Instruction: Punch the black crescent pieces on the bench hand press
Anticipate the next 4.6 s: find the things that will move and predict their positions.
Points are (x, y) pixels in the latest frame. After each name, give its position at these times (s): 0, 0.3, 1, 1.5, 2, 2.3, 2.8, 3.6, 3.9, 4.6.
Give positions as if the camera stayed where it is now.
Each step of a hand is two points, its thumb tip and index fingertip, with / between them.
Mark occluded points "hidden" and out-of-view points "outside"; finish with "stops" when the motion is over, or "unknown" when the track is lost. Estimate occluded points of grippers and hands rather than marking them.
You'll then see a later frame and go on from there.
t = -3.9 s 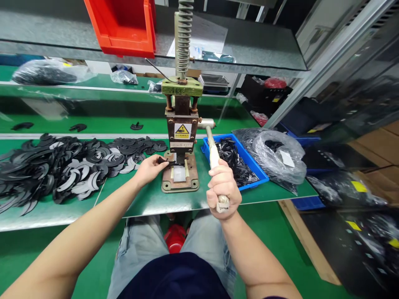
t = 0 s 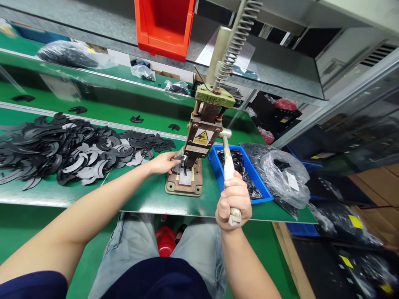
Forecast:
tape-wrapped press lever: (229, 169) (230, 170) (266, 141) (270, 136) stops
small black plastic strip: hidden (187, 178) hidden hidden (188, 198) hidden hidden hidden hidden hidden
black crescent piece: (186, 167) (186, 167) (185, 166) (178, 180) (182, 196) (179, 195) (175, 209) (232, 148) hidden hidden
black crescent piece: (179, 161) (179, 162) (178, 165) (168, 178) (172, 194) (171, 195) (180, 194) hidden hidden hidden
left hand: (183, 164)/(176, 164) (183, 165)/(176, 164) (186, 165)/(176, 164) (175, 177)/(164, 180) (180, 192)/(169, 193) (178, 189)/(169, 188) (182, 197)/(167, 201) (169, 201)/(163, 205) stops
right hand: (224, 201)/(224, 205) (224, 201)/(224, 205) (264, 165)/(291, 132) (185, 188)/(189, 179) (178, 195)/(178, 196) (182, 200)/(180, 198) (183, 206)/(179, 202) (232, 152)/(230, 151) (244, 141)/(246, 140) (222, 220)/(216, 217)

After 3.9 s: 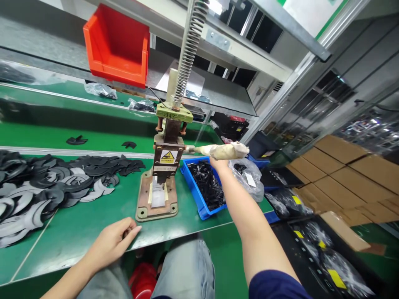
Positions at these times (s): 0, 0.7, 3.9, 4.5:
left hand: (140, 229)/(134, 236) (139, 228)/(134, 233) (144, 224)/(133, 223) (142, 228)/(133, 232)
right hand: (207, 152)/(208, 150) (196, 232)/(192, 231) (205, 189)/(207, 181) (213, 183)/(214, 186)

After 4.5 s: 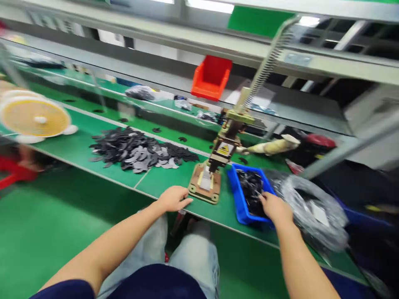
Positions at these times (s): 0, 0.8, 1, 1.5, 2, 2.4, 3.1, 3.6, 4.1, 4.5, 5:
tape-wrapped press lever: (269, 148) (269, 148) (269, 148) (269, 148) (266, 156) (264, 165) (245, 168) (239, 167) (242, 169) (245, 170) (248, 172)
small black plastic strip: hidden (194, 220) (193, 222) (193, 227) (201, 178) (206, 177) (205, 176) hidden hidden hidden hidden
black crescent piece: hidden hidden hidden hidden hidden hidden hidden hidden (153, 160) (182, 169) (204, 171)
left hand: (191, 200)/(184, 200) (189, 221)/(196, 214) (187, 224)/(194, 217) (192, 226)/(186, 229) (201, 179)/(199, 178) (204, 177)/(204, 179) (205, 177)/(204, 177) (167, 167)/(165, 163) (153, 163)/(149, 161) (183, 167)/(177, 170) (207, 174)/(201, 174)
right hand: (261, 193)/(262, 198) (198, 226)/(197, 227) (196, 228)/(194, 227) (193, 231)/(195, 231) unknown

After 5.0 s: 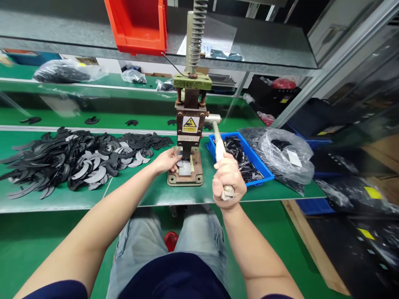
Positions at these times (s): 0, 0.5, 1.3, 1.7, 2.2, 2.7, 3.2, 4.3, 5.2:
tape-wrapped press lever: (221, 153) (220, 151) (216, 149) (218, 150) (219, 150) (218, 151) (217, 149) (218, 150) (221, 140)
black crescent piece: hidden hidden (95, 173) (127, 166) (163, 165) (176, 156) stops
left hand: (184, 157)/(178, 158) (188, 156)/(185, 156) (102, 176)/(96, 170) (129, 171)/(128, 168) (166, 163)/(161, 165) (179, 156)/(175, 158) (182, 156)/(175, 158) (182, 159)/(177, 158) (184, 160)/(179, 159)
right hand: (213, 178)/(219, 185) (215, 177)/(219, 185) (213, 173)/(217, 181) (214, 176)/(218, 183) (215, 177)/(218, 184) (216, 177)/(218, 183) (216, 176)/(219, 183) (217, 178)/(219, 183) (228, 156)/(231, 154)

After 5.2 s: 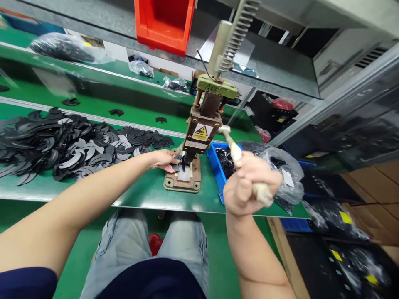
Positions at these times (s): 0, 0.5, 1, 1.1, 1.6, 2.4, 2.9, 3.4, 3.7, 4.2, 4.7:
tape-wrapped press lever: (238, 158) (265, 131) stops
black crescent piece: (184, 164) (173, 182) (172, 207) (173, 208) (168, 208) (168, 226) (210, 166) hidden hidden hidden hidden
black crescent piece: (176, 161) (165, 179) (164, 201) (166, 202) (163, 202) (169, 204) (212, 162) hidden hidden hidden hidden
left hand: (185, 164)/(179, 162) (175, 179)/(166, 178) (172, 203)/(164, 202) (173, 204)/(165, 203) (173, 198)/(166, 194) (174, 205)/(171, 205) (158, 185)/(152, 188) (159, 186)/(152, 191) stops
right hand: (245, 176)/(247, 174) (197, 185)/(200, 175) (170, 203)/(172, 201) (172, 204)/(173, 203) (173, 207)/(172, 203) (175, 215)/(174, 210) (215, 161)/(212, 161) (227, 142)/(231, 139) (229, 169)/(232, 165) (227, 180)/(231, 175) (241, 183)/(246, 181)

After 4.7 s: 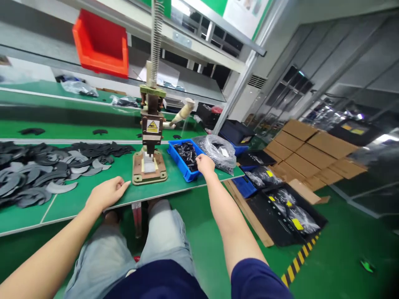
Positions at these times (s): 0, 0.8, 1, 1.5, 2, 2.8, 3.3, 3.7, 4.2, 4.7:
tape-wrapped press lever: (180, 115) (180, 115) (180, 115) (180, 115) (179, 125) (175, 140) stops
small black plastic strip: hidden (151, 194) (141, 196) (140, 164) (148, 157) hidden hidden hidden hidden hidden
black crescent piece: hidden hidden hidden hidden hidden hidden hidden hidden (115, 153) (123, 164)
left hand: (130, 182)/(122, 189) (122, 184)/(119, 186) (132, 200)/(132, 193) (136, 166)/(137, 165) (144, 158)/(148, 159) (111, 159)/(111, 153) (106, 166)/(104, 161) (103, 167)/(108, 162) (114, 156)/(111, 155) (121, 169)/(119, 168)
right hand: (194, 158)/(197, 156) (154, 193)/(153, 191) (152, 196)/(151, 194) (180, 144)/(182, 136) (180, 124)/(181, 124) (175, 155)/(176, 159) stops

